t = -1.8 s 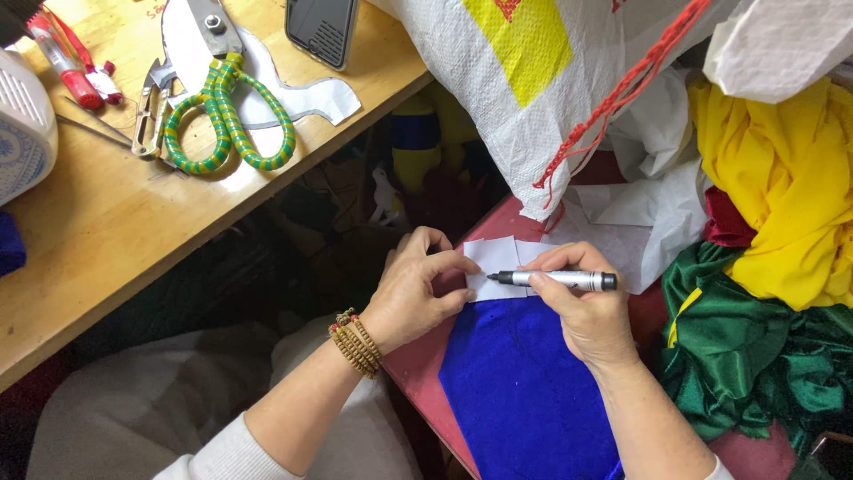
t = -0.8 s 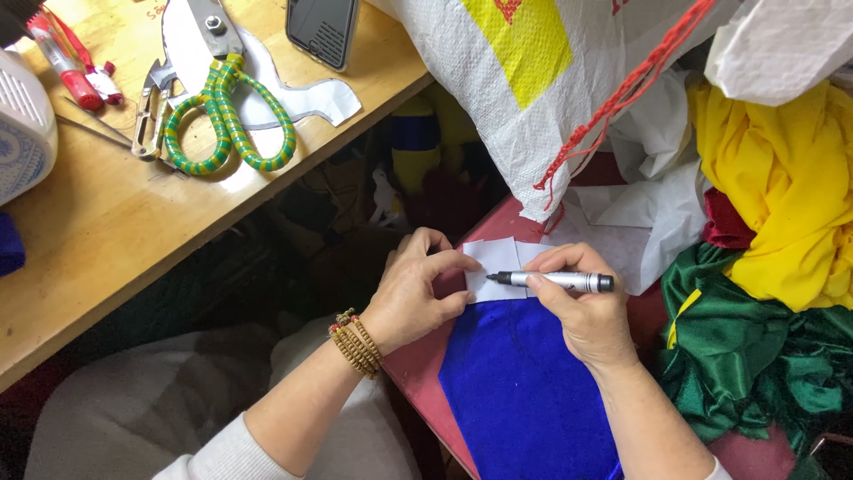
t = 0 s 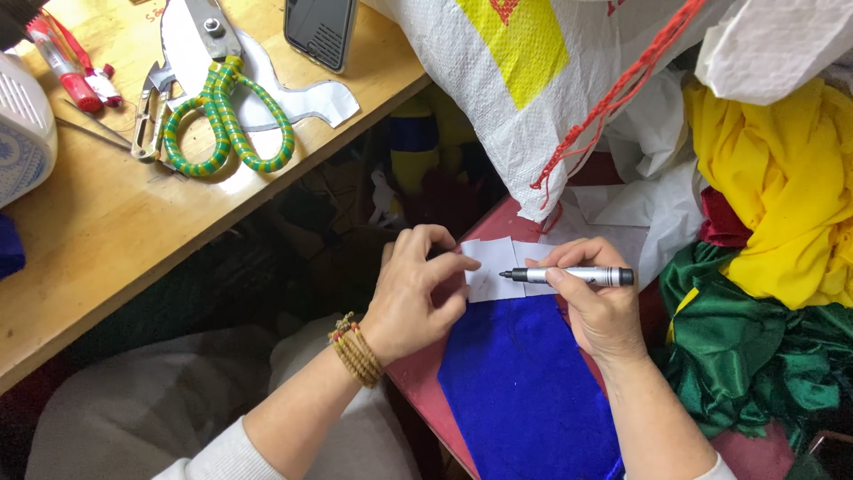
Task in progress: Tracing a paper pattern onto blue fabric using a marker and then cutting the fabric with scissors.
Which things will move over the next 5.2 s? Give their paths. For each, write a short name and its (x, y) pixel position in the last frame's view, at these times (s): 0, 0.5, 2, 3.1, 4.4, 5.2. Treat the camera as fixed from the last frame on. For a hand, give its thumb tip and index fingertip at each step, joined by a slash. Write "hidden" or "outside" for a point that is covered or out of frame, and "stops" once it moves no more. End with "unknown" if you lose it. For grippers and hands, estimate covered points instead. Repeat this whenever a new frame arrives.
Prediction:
silver and black marker: (568, 276) (559, 277) (580, 282) (564, 271) (581, 284) (588, 269)
left hand: (465, 297)/(473, 275) (499, 334)/(498, 298) (494, 337)/(497, 300) (493, 336)/(497, 298) (491, 338)/(498, 301) (458, 250)/(461, 235)
right hand: (544, 267)/(565, 268) (540, 273)/(555, 268) (562, 275)/(572, 277) (544, 266)/(557, 264) (561, 275)/(573, 279) (572, 254)/(588, 257)

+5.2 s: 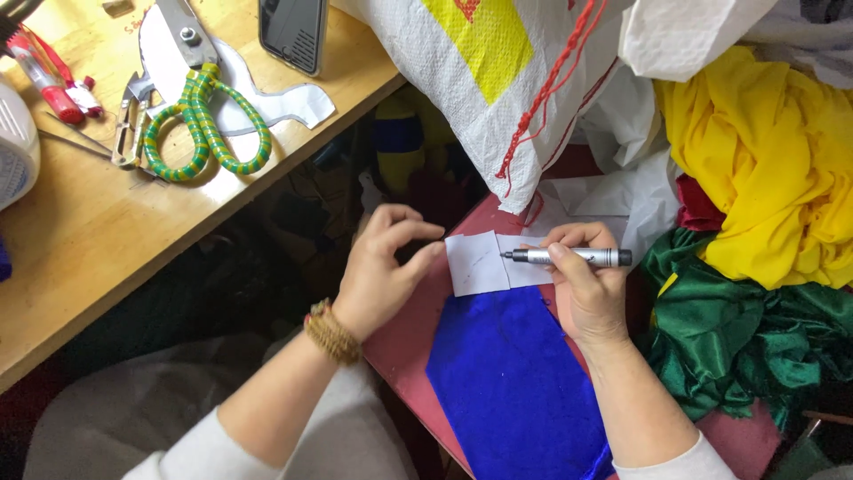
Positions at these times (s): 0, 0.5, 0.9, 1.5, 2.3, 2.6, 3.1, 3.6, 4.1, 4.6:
silver and black marker: (568, 257) (564, 257) (563, 257) (560, 256) (556, 255) (560, 258) (555, 260) (557, 259) (562, 260) (548, 261)
left hand: (440, 244)/(443, 229) (488, 230)/(482, 206) (482, 257)/(494, 252) (481, 252)/(490, 252) (481, 250)/(490, 245) (480, 250)/(491, 246) (481, 250)/(491, 246) (479, 250)/(491, 246) (479, 250)/(492, 245) (479, 265)/(493, 245)
right hand: (552, 243)/(567, 245) (543, 245)/(560, 247) (542, 243)/(561, 247) (541, 243)/(558, 247) (537, 243)/(555, 248) (539, 243)/(557, 250) (534, 246)/(553, 251) (539, 245)/(556, 250) (542, 243)/(560, 250) (528, 251)/(547, 254)

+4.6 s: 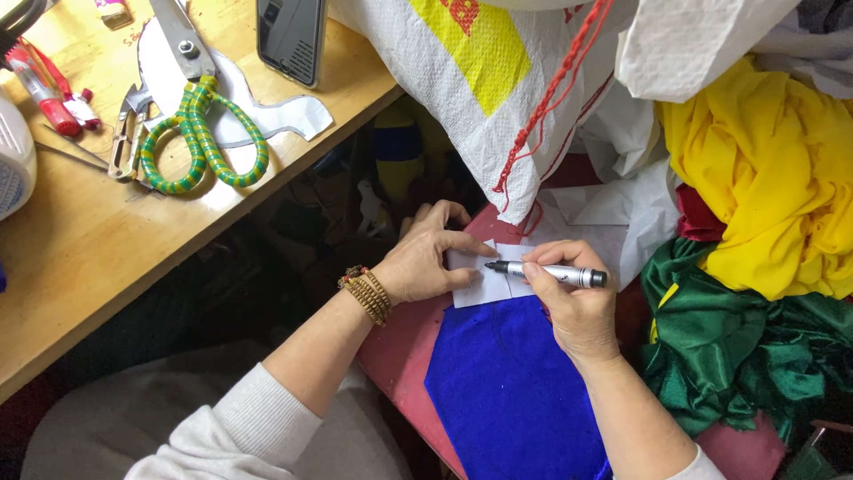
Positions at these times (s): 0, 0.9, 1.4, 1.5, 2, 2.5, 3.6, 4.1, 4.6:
silver and black marker: (546, 272) (564, 268) (558, 268) (557, 271) (559, 283) (557, 281) (559, 270) (562, 277) (560, 278)
left hand: (477, 276)/(491, 255) (477, 278)/(491, 251) (477, 278)/(490, 251) (477, 277)/(490, 251) (479, 278)/(489, 254) (484, 298)/(490, 255) (483, 299)/(489, 254) (482, 298)/(491, 254) (482, 283)/(491, 253)
right hand: (525, 263)/(545, 265) (542, 252)/(561, 261) (537, 253)/(555, 263) (535, 255)/(555, 265) (532, 270)/(553, 276) (531, 269)/(552, 276) (538, 255)/(556, 261) (536, 261)/(557, 268) (536, 264)/(555, 270)

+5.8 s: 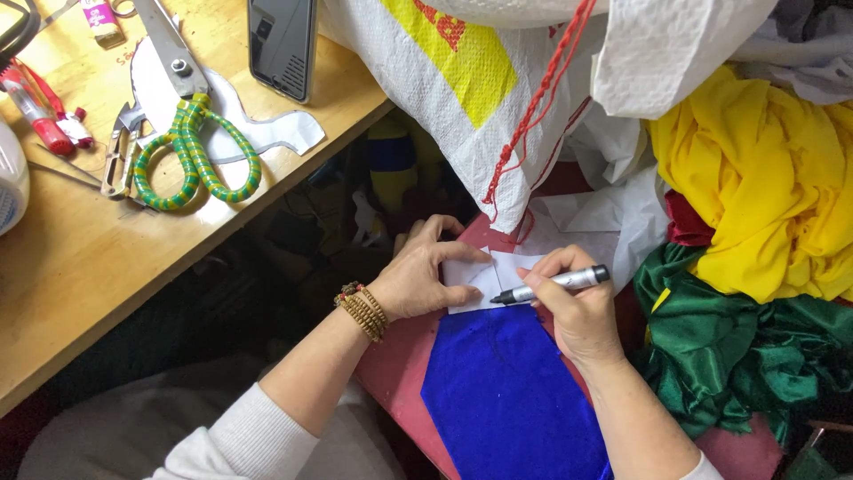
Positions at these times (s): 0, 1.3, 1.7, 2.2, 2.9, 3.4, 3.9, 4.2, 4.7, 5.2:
left hand: (476, 298)/(485, 261) (477, 298)/(485, 259) (430, 270)/(446, 254) (460, 328)/(482, 313) (456, 336)/(483, 313) (453, 337)/(482, 314) (453, 335)/(480, 317) (454, 336)/(478, 318) (461, 340)/(482, 319) (462, 340)/(484, 318)
right hand: (526, 275)/(546, 282) (542, 268)/(561, 276) (542, 265)/(561, 272) (530, 274)/(546, 279) (535, 264)/(551, 272) (533, 262)/(549, 267) (530, 270)/(548, 276) (529, 278)/(547, 284) (529, 270)/(545, 276) (534, 262)/(549, 269)

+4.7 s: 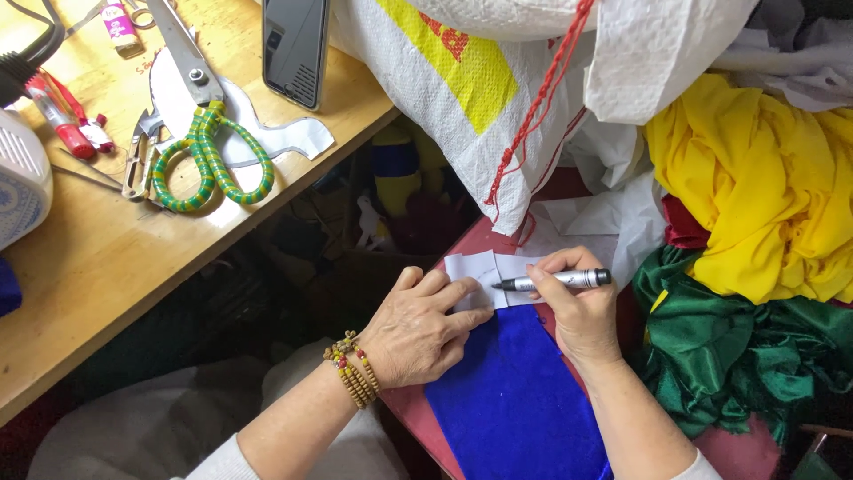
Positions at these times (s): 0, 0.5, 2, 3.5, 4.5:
silver and black marker: (553, 281) (556, 274) (569, 282) (291, 441) (26, 286)
left hand: (465, 334)/(486, 315) (466, 334)/(487, 313) (398, 315)/(420, 284) (270, 446)/(302, 415) outside
right hand: (531, 267)/(547, 274) (536, 260)/(551, 267) (551, 268)/(564, 270) outside (202, 168)/(195, 106)

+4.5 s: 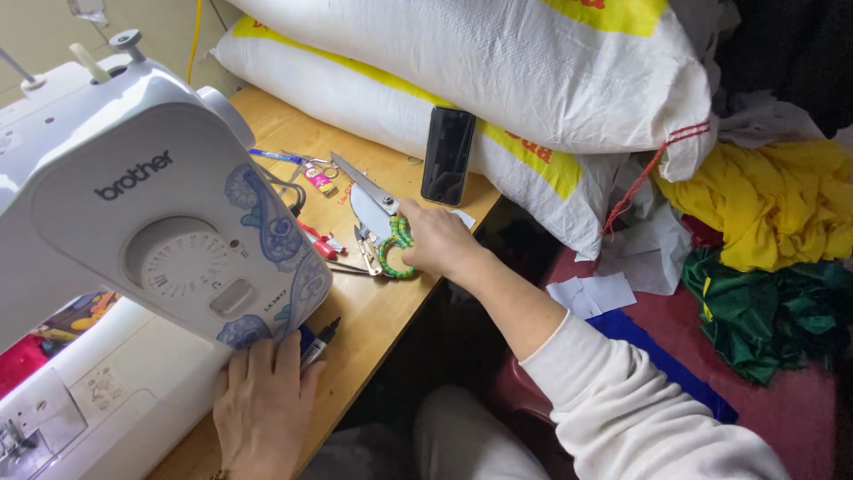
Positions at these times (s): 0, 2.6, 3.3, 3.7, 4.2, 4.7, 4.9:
large scissors with green and yellow handles: (397, 221) (701, 469) (706, 471) (705, 466) (705, 459) (691, 412) (684, 396)
left hand: (317, 366)/(295, 338) (533, 387)/(530, 374) (581, 320)/(575, 328) (578, 314)/(572, 328) (580, 306)/(580, 314) stops
right hand: (413, 253)/(401, 219) (737, 472)/(685, 468) (747, 473)/(690, 472) unknown

